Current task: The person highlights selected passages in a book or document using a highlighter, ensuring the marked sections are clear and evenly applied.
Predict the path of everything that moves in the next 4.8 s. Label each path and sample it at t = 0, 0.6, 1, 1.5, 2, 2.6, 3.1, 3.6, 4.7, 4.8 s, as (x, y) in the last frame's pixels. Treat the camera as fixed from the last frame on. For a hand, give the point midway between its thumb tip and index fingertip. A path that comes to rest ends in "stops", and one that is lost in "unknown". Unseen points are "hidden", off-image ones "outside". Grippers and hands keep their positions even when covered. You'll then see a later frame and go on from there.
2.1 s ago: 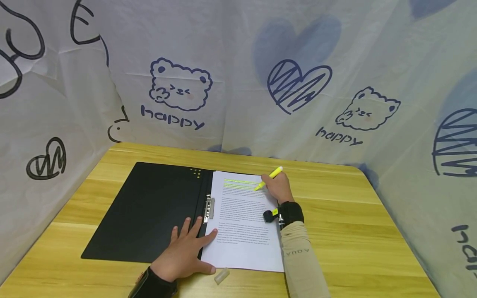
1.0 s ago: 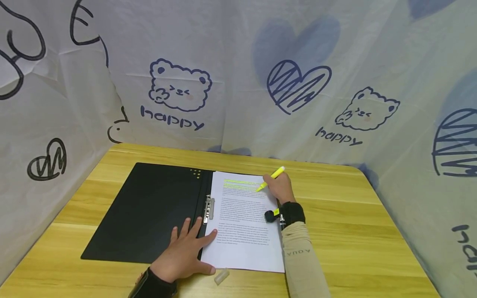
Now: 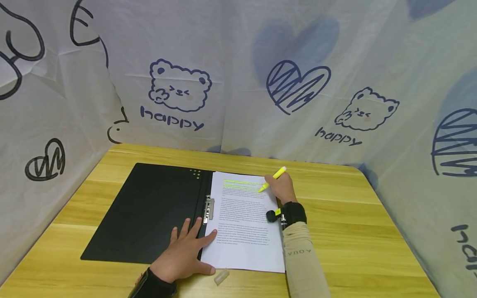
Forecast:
yellow highlighter pen: (273, 179) (274, 179) (276, 179) (278, 179) (258, 179) (257, 180) (257, 180) (255, 183) (246, 180) (244, 181)
right hand: (267, 178) (268, 178) (269, 178) (272, 176) (254, 177) (251, 178) (251, 178) (249, 179) (240, 177) (238, 177)

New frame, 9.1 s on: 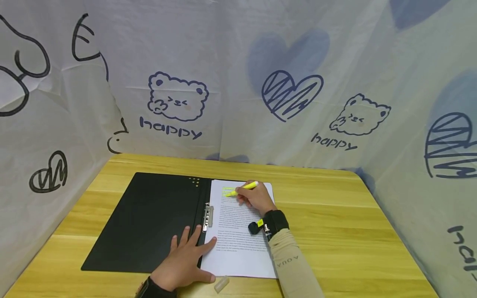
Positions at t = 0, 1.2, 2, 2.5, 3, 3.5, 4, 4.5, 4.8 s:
yellow highlighter pen: (243, 189) (245, 188) (247, 188) (248, 188) (250, 187) (251, 187) (252, 187) stops
right hand: (236, 188) (239, 187) (241, 187) (242, 186) (244, 186) (245, 186) (246, 186) (249, 186) (251, 186)

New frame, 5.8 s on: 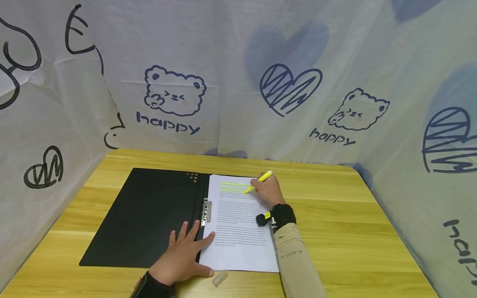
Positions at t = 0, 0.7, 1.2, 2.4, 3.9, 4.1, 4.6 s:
yellow highlighter pen: (258, 182) (261, 182) (264, 181) (269, 181) (273, 179) (273, 178) (263, 173)
right hand: (253, 181) (255, 181) (257, 180) (263, 181) (266, 178) (266, 176) (254, 175)

